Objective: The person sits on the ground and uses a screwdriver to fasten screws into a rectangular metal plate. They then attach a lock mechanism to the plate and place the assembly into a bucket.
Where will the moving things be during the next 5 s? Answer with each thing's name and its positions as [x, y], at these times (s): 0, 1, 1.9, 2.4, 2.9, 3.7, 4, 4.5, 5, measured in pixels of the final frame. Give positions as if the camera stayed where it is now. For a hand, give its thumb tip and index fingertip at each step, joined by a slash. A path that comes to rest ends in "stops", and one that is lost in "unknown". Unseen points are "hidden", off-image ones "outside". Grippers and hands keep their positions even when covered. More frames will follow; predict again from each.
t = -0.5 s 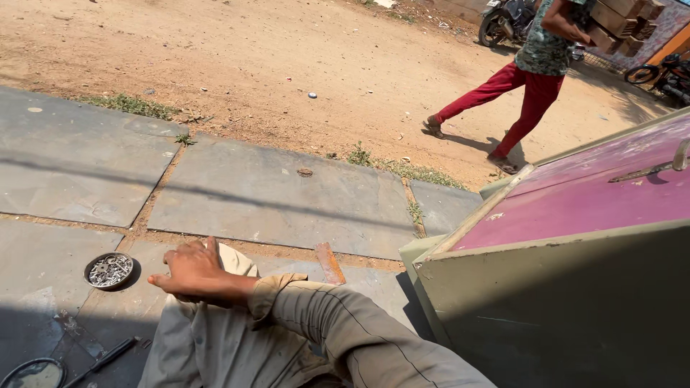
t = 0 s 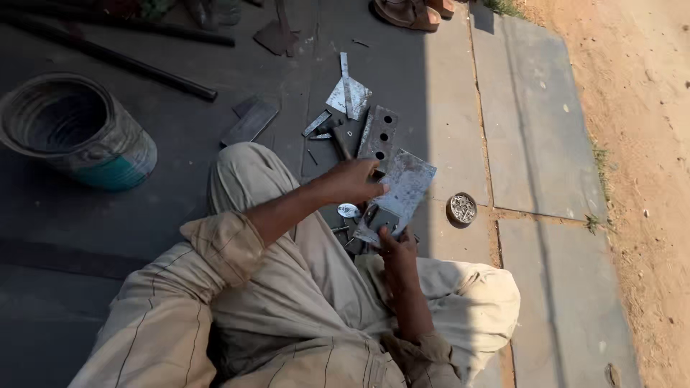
teal metal bucket of hardware: [78, 131] [93, 154] [120, 159] [154, 179] [158, 167] [153, 143] [132, 167] [139, 182] [149, 177]
rectangular metal plate with lock mechanism: [396, 197] [387, 205] [382, 208] [383, 207] [384, 207] [384, 207] [383, 208] [383, 206] [362, 184]
left hand: [376, 185]/[361, 175] [58, 181]/[8, 153] [82, 188]/[48, 146] [136, 142]/[170, 124] [176, 138]/[214, 139] [109, 144]/[116, 119] [96, 146]/[124, 113] [112, 158]/[141, 131] [144, 143]/[152, 126]
right hand: [384, 226]/[389, 216] [381, 222]/[384, 215] [380, 224]/[383, 223] [383, 225]/[384, 221] [383, 223]/[385, 223] [386, 220]/[388, 222] [391, 222]/[394, 225] [392, 222]/[404, 224] [305, 159]/[303, 157]

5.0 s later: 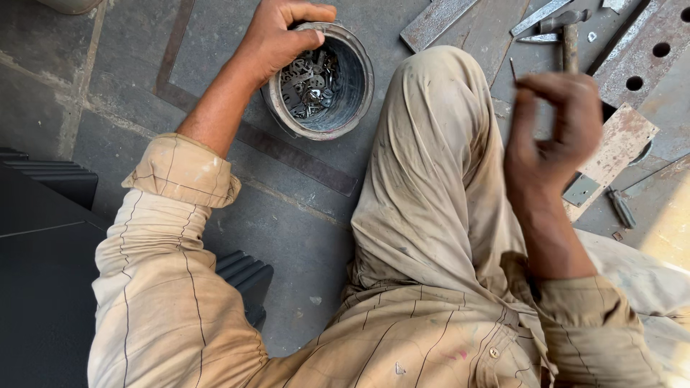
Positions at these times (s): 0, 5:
right hand: [517, 94]/[516, 91] [332, 59]/[316, 61]

